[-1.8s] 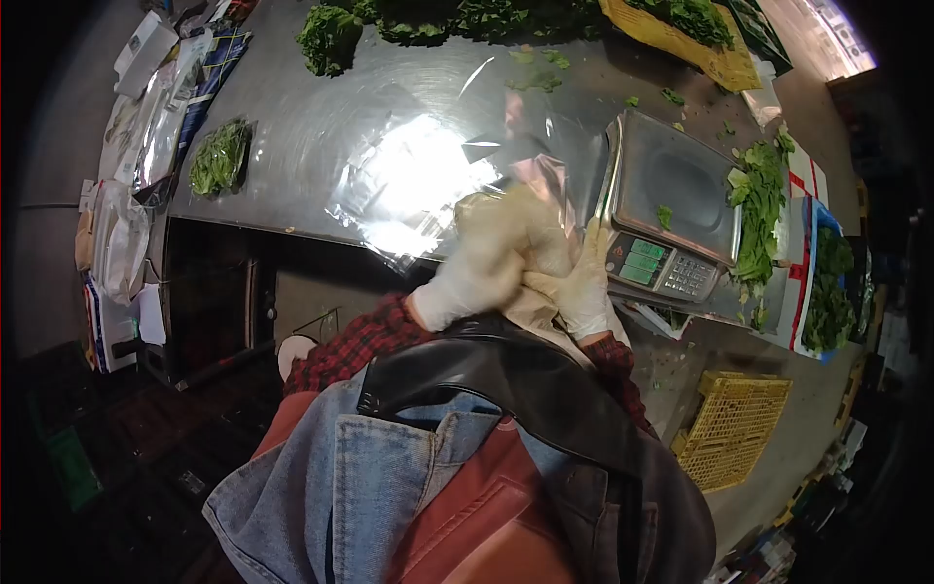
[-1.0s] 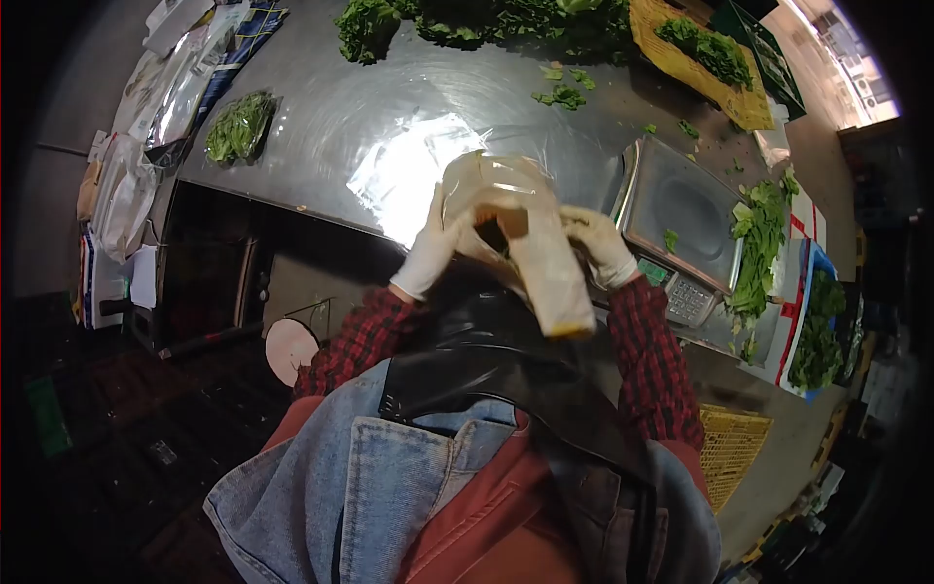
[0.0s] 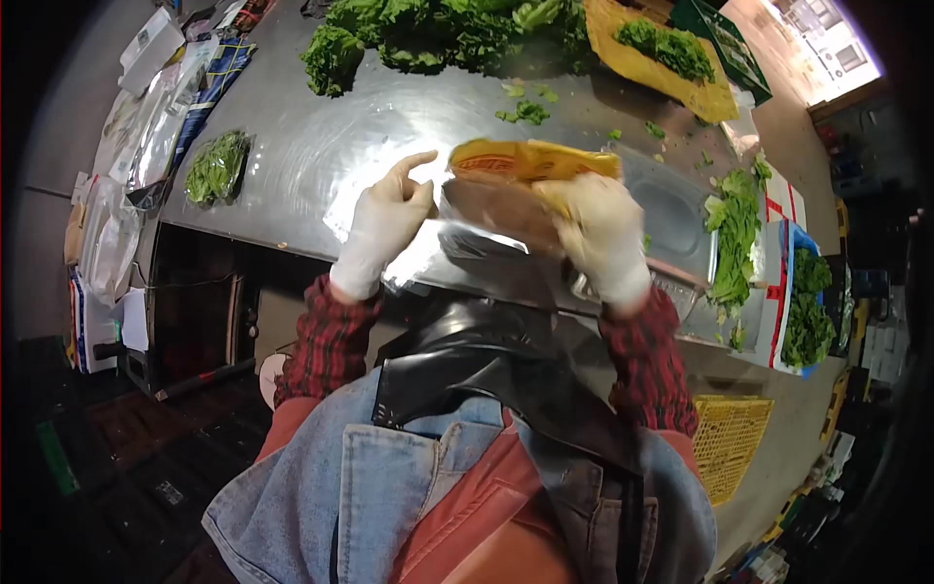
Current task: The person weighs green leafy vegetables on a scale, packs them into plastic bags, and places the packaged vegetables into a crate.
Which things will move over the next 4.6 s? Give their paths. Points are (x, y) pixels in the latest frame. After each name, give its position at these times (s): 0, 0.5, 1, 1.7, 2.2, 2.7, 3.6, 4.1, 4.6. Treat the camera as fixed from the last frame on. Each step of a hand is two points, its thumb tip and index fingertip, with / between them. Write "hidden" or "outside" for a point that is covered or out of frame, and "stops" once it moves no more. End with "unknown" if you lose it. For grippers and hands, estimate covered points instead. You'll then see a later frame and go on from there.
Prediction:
yellow woven sack sheet: (518, 190) (593, 188) (685, 186) (666, 200) stops
clear plastic bag: (489, 248) (511, 274) (526, 284) (523, 310) (505, 281) (508, 294) (612, 351) (615, 493) (610, 480)
bunch of lettuce: (526, 266) (528, 273) (531, 281) (530, 309) (505, 281) (508, 297) (612, 351) (615, 493) (610, 480)
left hand: (429, 183)/(431, 161) (461, 222)/(475, 188) (449, 296)/(470, 282) (457, 293)/(460, 301) (431, 279)/(434, 257) (441, 240)/(445, 244) (587, 330)/(581, 315) (625, 475)/(631, 460) (641, 472)/(646, 459)
right hand: (529, 225)/(536, 197) (691, 177)/(684, 135) (682, 254)/(671, 226) (450, 300)/(474, 298) (701, 241)/(709, 185) (591, 282)/(583, 291) (621, 381)/(639, 353) (610, 508)/(595, 502) (607, 473)/(594, 489)

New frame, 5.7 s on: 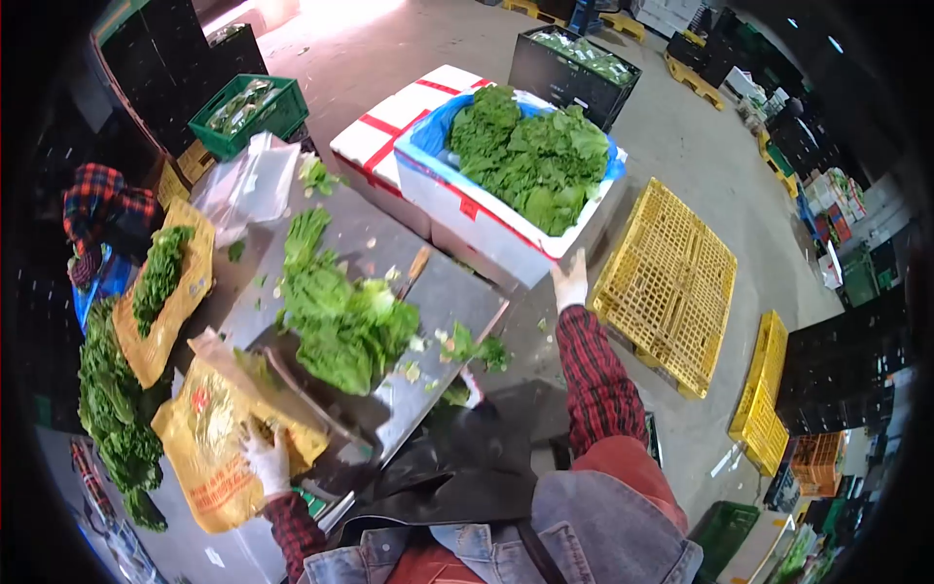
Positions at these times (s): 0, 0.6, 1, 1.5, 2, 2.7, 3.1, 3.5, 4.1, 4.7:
head of lettuce: (572, 146) (557, 122) (499, 152) (388, 286) (327, 333) (276, 479) (387, 396) (366, 349) (346, 379) (346, 379)
head of lettuce: hidden hidden (595, 115) (561, 154) (477, 165) (360, 249) (370, 263) (327, 253) (215, 357) (214, 485)
head of lettuce: hidden hidden hidden hidden hidden (307, 284) (307, 284) (307, 284) (307, 284) (297, 266)
left hand: (281, 434)/(250, 416) (297, 363)/(251, 359) (440, 207)/(423, 201) (349, 296)/(379, 277) (290, 382)/(312, 345) (279, 533)/(265, 488) (393, 420)/(383, 398) (381, 364)/(335, 358) (228, 376)/(223, 347) (215, 497)/(216, 486)
right hand: (553, 266)/(581, 248) (566, 130)/(574, 106) (537, 127)/(515, 118) (581, 170)/(591, 142) (507, 128)/(491, 130) (340, 284)/(330, 244) (327, 361)/(302, 329) (331, 228)/(312, 217) (341, 279)/(329, 234) (314, 272)/(294, 235)

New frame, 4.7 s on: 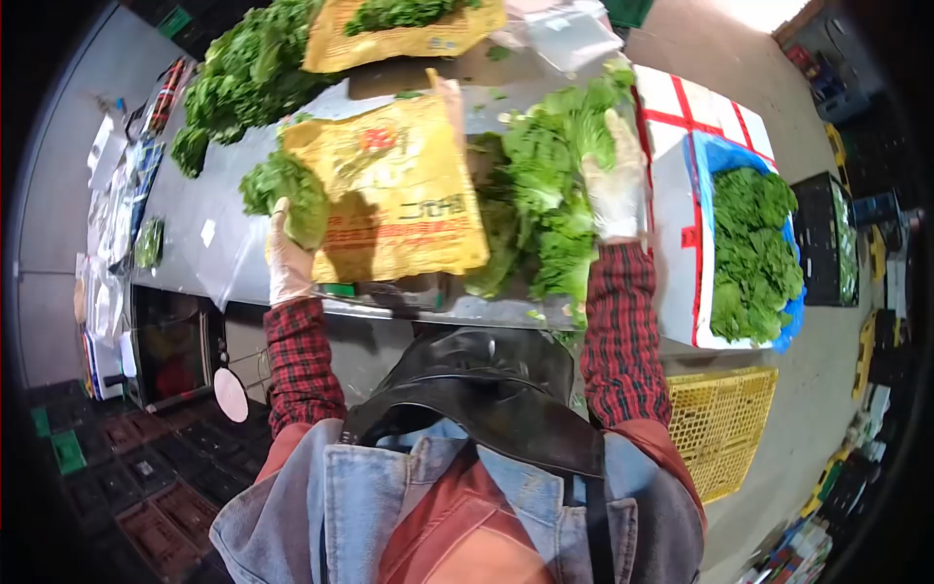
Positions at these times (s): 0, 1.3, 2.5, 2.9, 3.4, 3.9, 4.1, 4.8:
yellow woven sack sheet: (387, 190) (387, 190) (348, 192) (344, 191) (326, 314) (363, 309) (347, 274) (235, 288)
head of lettuce: (572, 131) (354, 190) (334, 183) (331, 185) hidden hidden hidden hidden
head of lettuce: hidden (540, 134) (372, 186) (369, 186) hidden hidden hidden hidden
left hand: (277, 207)/(287, 198) (312, 254)/(270, 226) (263, 203)/(256, 198) (260, 202)/(271, 201) (292, 295)/(294, 274) (290, 291)/(296, 279) (223, 259)/(218, 248) (214, 261)/(218, 261)
right hand: (586, 154)/(606, 114) (541, 136)/(554, 121) (427, 159)/(423, 137) (431, 182)/(412, 181) (347, 253)/(350, 242) (403, 275)/(427, 271) (376, 259)/(404, 259) (246, 275)/(252, 285)

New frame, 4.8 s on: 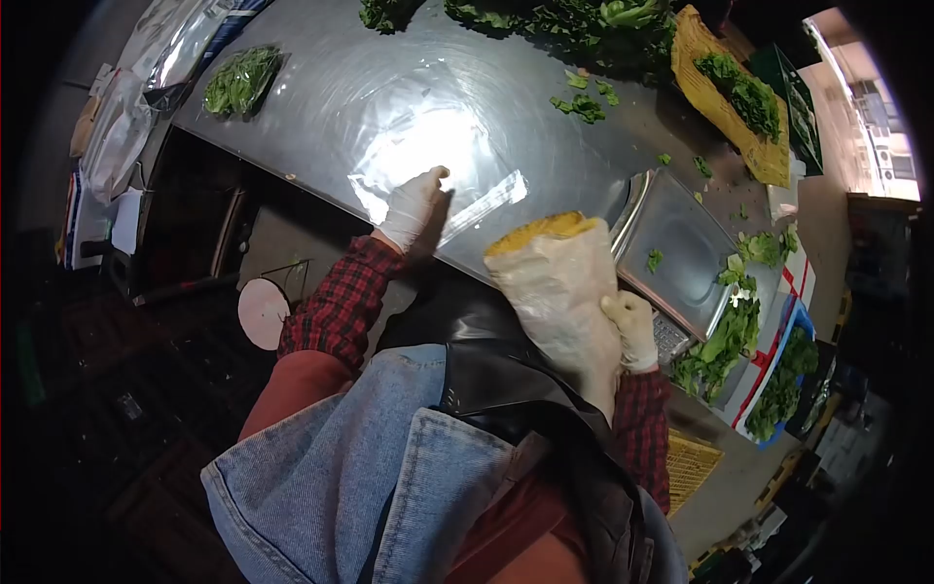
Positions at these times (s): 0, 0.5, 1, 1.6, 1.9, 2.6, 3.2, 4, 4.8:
yellow woven sack sheet: (562, 299) (504, 281) (509, 266) (539, 273) (574, 269) (551, 239) (631, 289) (785, 241) (685, 232)
clear plastic bag: (435, 168) (443, 170) (499, 203) (539, 254) (536, 355) (520, 271) (554, 301) (532, 322) (472, 302)
left hand: (438, 192)/(440, 194) (460, 201)/(475, 169) (506, 311)/(551, 295) (511, 303)/(504, 230) (504, 228)/(525, 187) (492, 185)/(504, 148) (504, 231)/(524, 197) (468, 275)/(512, 266) (447, 281)/(465, 271)
right hand: (602, 300)/(614, 321) (534, 267)/(554, 290) (547, 272)/(586, 255) (576, 319)/(565, 312) (659, 333)/(672, 306) (571, 317)/(575, 300) (667, 333)/(688, 321) (811, 373)/(817, 371) (472, 305)/(485, 285)

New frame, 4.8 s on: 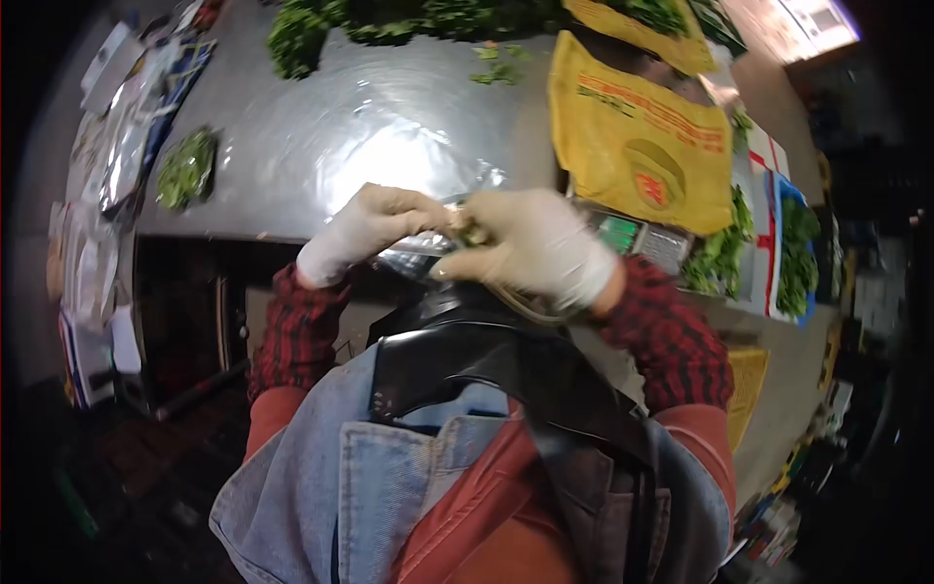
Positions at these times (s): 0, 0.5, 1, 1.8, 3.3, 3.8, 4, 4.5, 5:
clear plastic bag: (460, 248) (541, 238) (506, 244) (522, 232) (506, 267) (594, 297) (633, 390) (609, 476) (612, 477)
left hand: (430, 240)/(443, 227) (436, 244)/(434, 243) (425, 257)/(425, 249) (422, 236)/(413, 227) (455, 239)/(476, 221) (561, 260)/(548, 247) (666, 399)/(668, 379) (625, 437)/(623, 423) (654, 439)/(659, 428)
right hand: (460, 247)/(465, 226) (435, 250)/(458, 247) (860, 254)/(856, 246) (644, 278)/(671, 259) (571, 244)/(549, 248) (628, 327)/(634, 300) (636, 419)/(629, 401) (605, 482)/(595, 487) (618, 462)/(611, 476)

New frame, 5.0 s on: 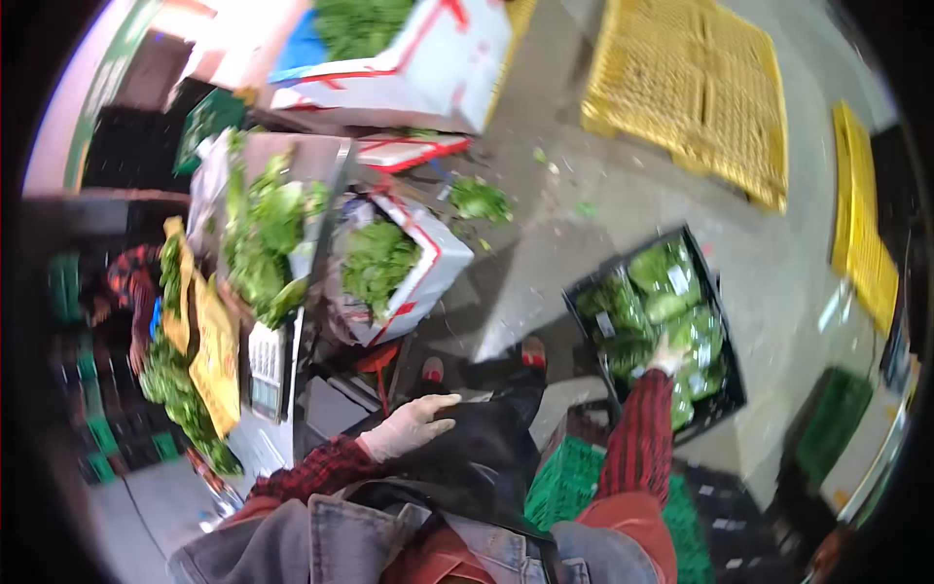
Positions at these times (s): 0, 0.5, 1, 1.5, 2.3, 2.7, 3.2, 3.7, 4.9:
head of lettuce: hidden outside outside outside (255, 92) (238, 167) (235, 166) (149, 320) (192, 385)
head of lettuce: hidden hidden hidden hidden outside outside outside (164, 154) (122, 351)
left hand: (450, 423)/(456, 394) (221, 347)/(207, 331) (228, 332)/(211, 334) (207, 269)/(191, 260) (223, 113)/(252, 105) (201, 192)/(232, 176) (198, 191)/(230, 175) (142, 340)/(155, 327) (200, 411)/(202, 425)
right hand: (662, 332)/(688, 344) (476, 279)/(497, 260) (349, 94)/(354, 63) outside (265, 20)/(268, 26) outside (328, 4)/outside (199, 142)/(177, 145) (163, 319)/(144, 340)

